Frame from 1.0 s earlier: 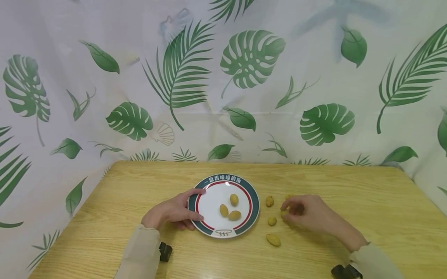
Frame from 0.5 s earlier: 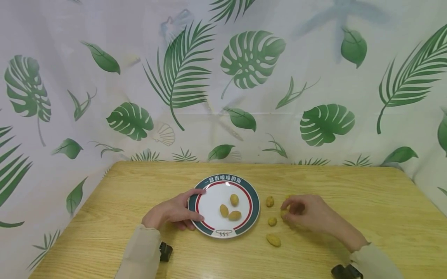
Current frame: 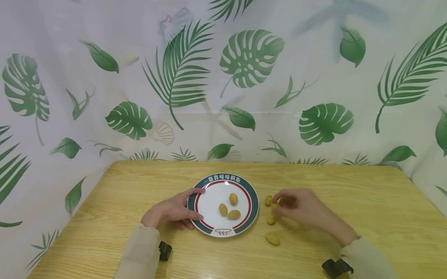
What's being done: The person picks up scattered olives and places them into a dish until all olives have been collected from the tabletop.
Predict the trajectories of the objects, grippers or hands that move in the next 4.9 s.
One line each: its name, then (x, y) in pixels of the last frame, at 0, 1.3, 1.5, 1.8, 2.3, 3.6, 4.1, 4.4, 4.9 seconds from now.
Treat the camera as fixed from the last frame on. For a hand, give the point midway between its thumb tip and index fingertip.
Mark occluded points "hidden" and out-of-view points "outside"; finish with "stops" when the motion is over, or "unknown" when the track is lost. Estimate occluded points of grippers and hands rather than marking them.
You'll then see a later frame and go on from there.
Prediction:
yellow-green olive: (275, 208) (248, 201) (245, 201) (244, 202) (240, 203) stops
right hand: (276, 201) (251, 197) (249, 198) (247, 198) (244, 199) (258, 193) (270, 193) (277, 193) (290, 194)

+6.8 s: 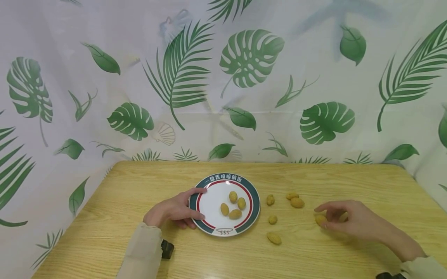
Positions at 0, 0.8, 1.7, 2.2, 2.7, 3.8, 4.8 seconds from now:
yellow-green olive: (321, 221) (321, 221) (311, 213) (300, 207) (288, 204) (257, 207) (232, 216)
right hand: (317, 213) (317, 215) (309, 207) (299, 202) (287, 200) (260, 203) (236, 213)

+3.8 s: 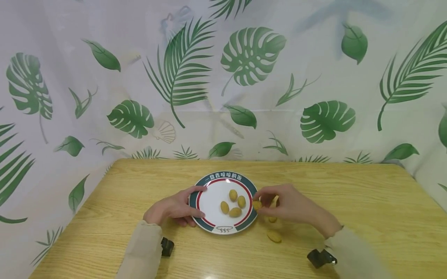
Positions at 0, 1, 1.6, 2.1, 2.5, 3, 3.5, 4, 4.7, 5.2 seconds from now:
yellow-green olive: (257, 205) (232, 215) stops
right hand: (260, 201) (237, 212) (235, 209) (237, 209) (242, 204) (251, 199) (263, 198) (280, 193) (295, 190) (299, 193)

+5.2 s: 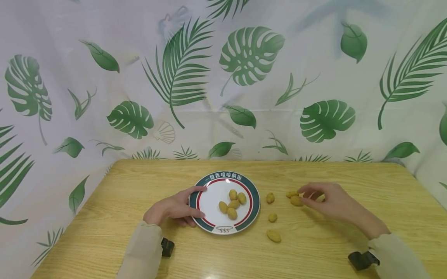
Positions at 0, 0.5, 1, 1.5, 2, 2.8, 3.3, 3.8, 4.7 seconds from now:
yellow-green olive: (297, 201) (297, 201) (296, 202) (295, 201) (294, 203) (284, 198) (274, 197) (263, 198) (245, 204)
right hand: (299, 192) (298, 195) (297, 196) (294, 197) (292, 199) (284, 194) (275, 194) (264, 195) (248, 200)

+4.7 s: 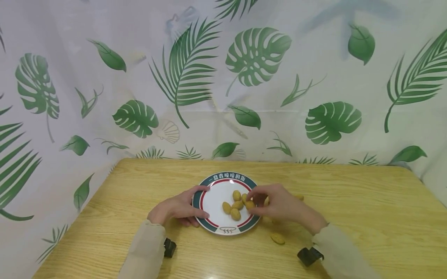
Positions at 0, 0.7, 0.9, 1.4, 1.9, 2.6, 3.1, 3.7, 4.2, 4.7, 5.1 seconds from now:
right hand: (252, 201) (249, 205) (248, 206) (251, 203) (258, 201) (271, 201) (277, 205) (278, 210) (276, 211) stops

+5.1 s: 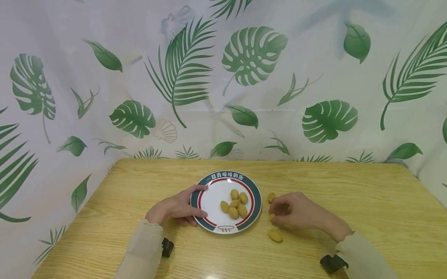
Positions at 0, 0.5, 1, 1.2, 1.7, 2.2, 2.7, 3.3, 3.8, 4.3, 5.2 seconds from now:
small yellow-green olive: (272, 217) (272, 216) (268, 208) (265, 207) (257, 203) (252, 203) (248, 205) stops
right hand: (273, 211) (274, 210) (270, 204) (267, 202) (259, 199) (255, 198) (256, 199) (263, 195) (275, 192) (284, 187) (296, 189)

